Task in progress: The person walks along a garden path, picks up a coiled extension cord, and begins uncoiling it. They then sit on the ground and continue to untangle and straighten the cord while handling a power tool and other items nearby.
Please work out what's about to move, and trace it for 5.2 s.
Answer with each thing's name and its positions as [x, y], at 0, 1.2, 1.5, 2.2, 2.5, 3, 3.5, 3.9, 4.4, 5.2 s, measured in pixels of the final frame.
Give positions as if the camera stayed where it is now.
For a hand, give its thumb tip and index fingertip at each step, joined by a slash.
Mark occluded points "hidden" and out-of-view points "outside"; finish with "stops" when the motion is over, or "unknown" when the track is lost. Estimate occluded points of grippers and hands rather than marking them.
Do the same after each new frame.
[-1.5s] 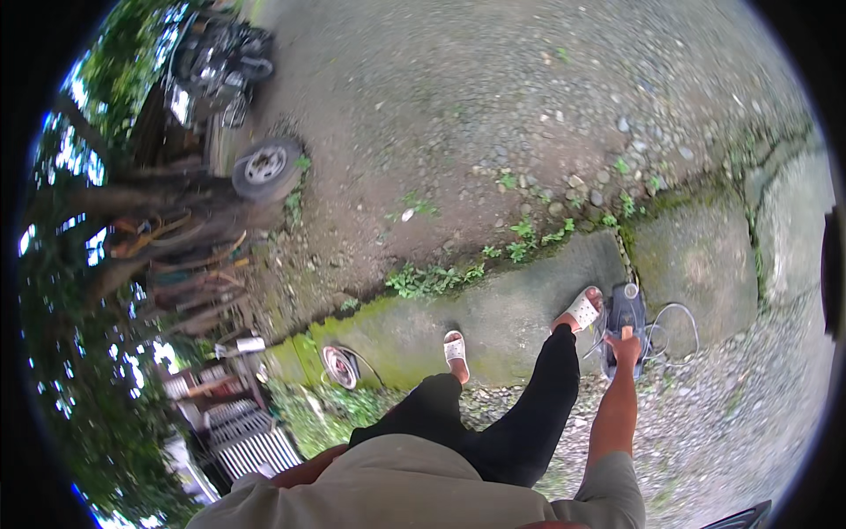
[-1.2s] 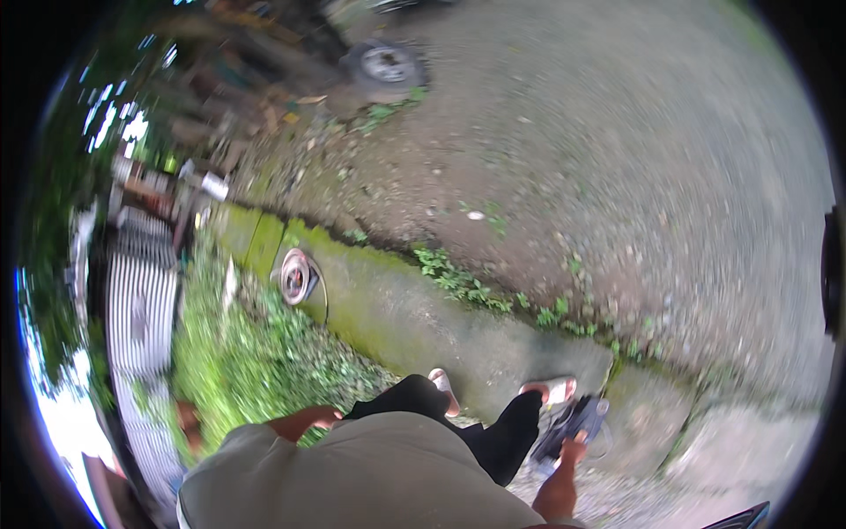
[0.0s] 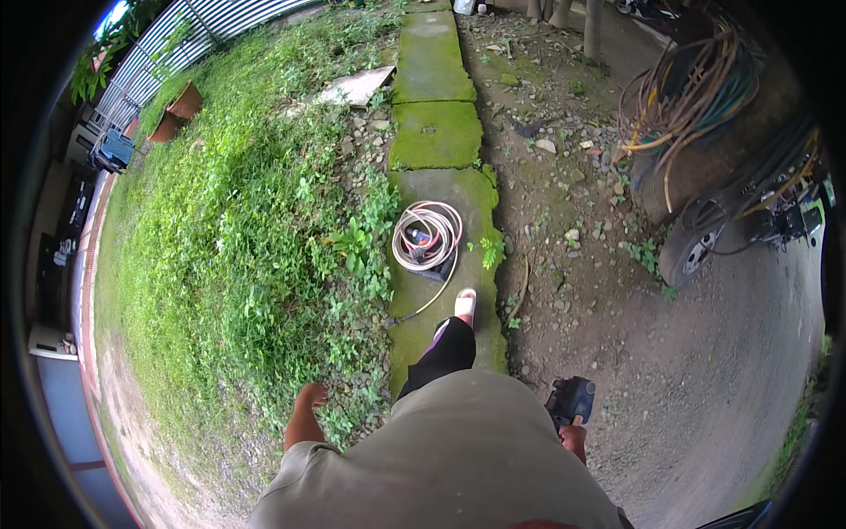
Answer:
dark gray portable pressure washer: [570, 405] [513, 84] [500, 47] [474, 4] outside outside outside outside stops
left hand: [329, 388]/[329, 392] [352, 105]/[352, 110] [350, 68]/[349, 73] [365, 15]/[364, 20] [367, 14]/[366, 18] outside outside outside outside outside
right hand: [559, 427]/[559, 432] [516, 101]/[520, 103] [497, 61]/[500, 61] [472, 13]/[474, 13] outside outside outside outside/[418, 0] [417, 2]/[418, 3] outside

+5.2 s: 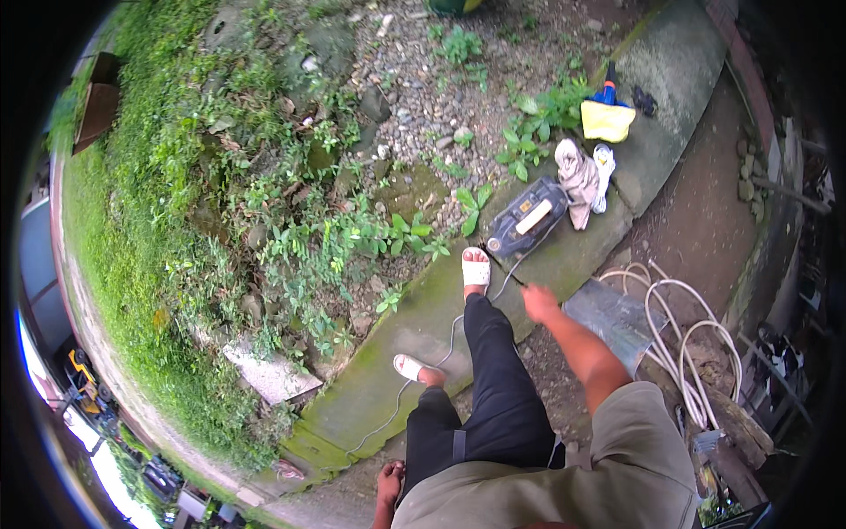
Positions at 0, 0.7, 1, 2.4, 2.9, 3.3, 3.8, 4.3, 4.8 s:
left hand: [400, 463]/[404, 464] [384, 478]/[388, 474] [391, 487]/[394, 484] [327, 511]/[329, 510] [328, 520]/[329, 517] [305, 521]/[306, 519] [293, 472]/[291, 471] stops
right hand: [531, 302]/[528, 296] [388, 389]/[388, 381] [307, 395]/[306, 388] [230, 508]/[228, 504] [252, 520]/[251, 516] [271, 492]/[270, 488] [283, 460]/[285, 457] [285, 470]/[287, 466] [289, 461]/[287, 453]

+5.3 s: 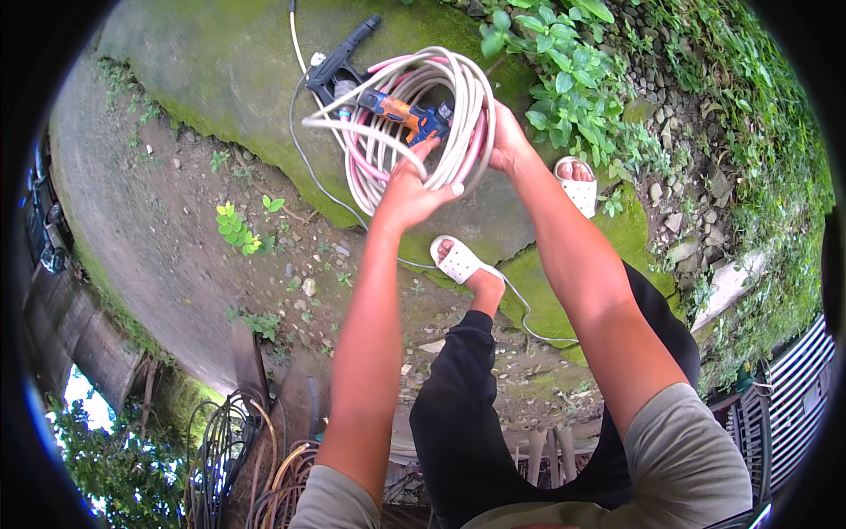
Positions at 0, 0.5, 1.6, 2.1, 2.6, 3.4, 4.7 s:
coiled white hose with black spray gun: [412, 130] [421, 123] outside hidden hidden [725, 502] [719, 457]
pink hose: [410, 126] [422, 126] [662, 514] hidden hidden [726, 500] [718, 456]
blue and orange cordless drill: [414, 118] [414, 118] [698, 513] outside [484, 485] [573, 471] [651, 462]
left hand: [459, 190]/[442, 155] [474, 191]/[471, 168] unknown
right hand: [484, 92]/[461, 98] [490, 107]/[476, 102] [700, 526]/[716, 489] outside/[560, 520] [493, 481]/[487, 480] [580, 467]/[572, 467] [650, 461]/[648, 460]

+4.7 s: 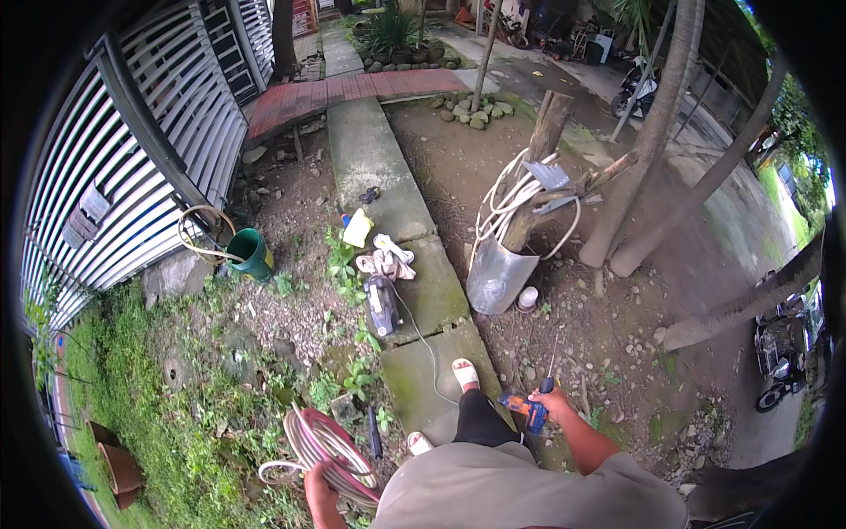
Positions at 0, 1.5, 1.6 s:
coiled white hose with black spray gun: [330, 458] [397, 388] [395, 388]
pink hose: [333, 447] [400, 384] [402, 382]
blue and orange cordless drill: [533, 407] [432, 305] [433, 304]
left hand: [323, 462]/[329, 455] [414, 392]/[417, 396] [413, 392]/[419, 394]
right hand: [530, 395]/[534, 394] [424, 314]/[431, 311] [422, 318]/[427, 314]

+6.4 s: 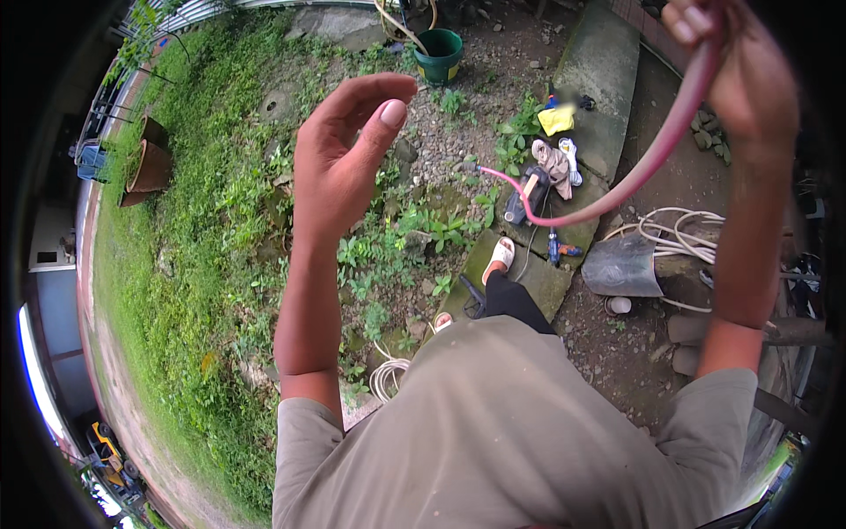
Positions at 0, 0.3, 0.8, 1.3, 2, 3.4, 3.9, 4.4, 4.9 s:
pink hose: [621, 193] [529, 16] [398, 138] [441, 107] [410, 73] [519, 113] [508, 154] [500, 150] [515, 133]
left hand: [403, 106]/[405, 83] [537, 2]/outside unknown

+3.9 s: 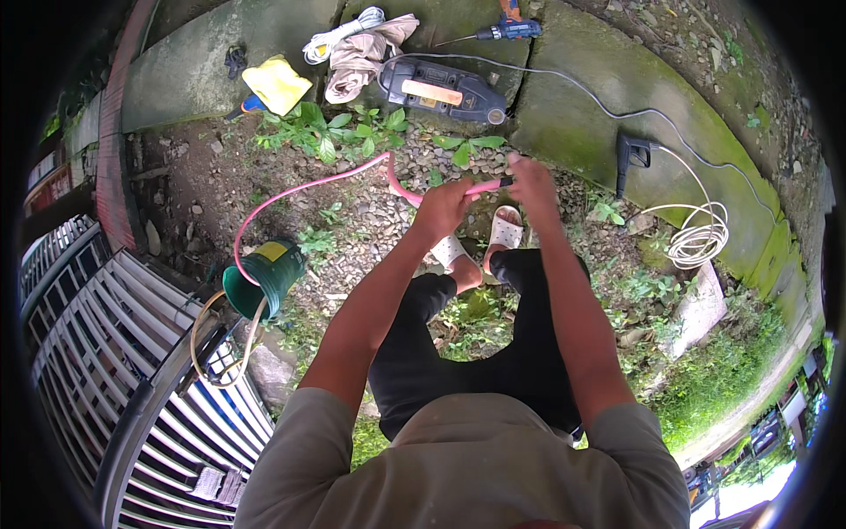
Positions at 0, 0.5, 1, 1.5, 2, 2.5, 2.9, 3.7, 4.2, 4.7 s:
dark gray portable pressure washer: [442, 91] [442, 91] [432, 90] [435, 90] [437, 91] [435, 89] [430, 77] [428, 74] stops
pink hose: [383, 159] [369, 152] [329, 137] [331, 135] [330, 138] [326, 144] [322, 142] [317, 134] [322, 139] [318, 143]
left hand: [475, 196]/[469, 189] [502, 182]/[498, 185] [463, 141]/[458, 135] [471, 142]/[466, 138] [476, 137]/[470, 139] [478, 126]/[478, 138] [471, 121]/[465, 123] [483, 115]/[477, 118] [479, 121]/[465, 122] [492, 113]/[484, 123]
right hand: [512, 158]/[517, 169] [451, 107]/[454, 81] [446, 99]/[454, 69] [445, 97]/[458, 69] [447, 102]/[459, 74] [442, 101]/[459, 74] [436, 82]/[453, 57] [412, 66]/[433, 58] stops

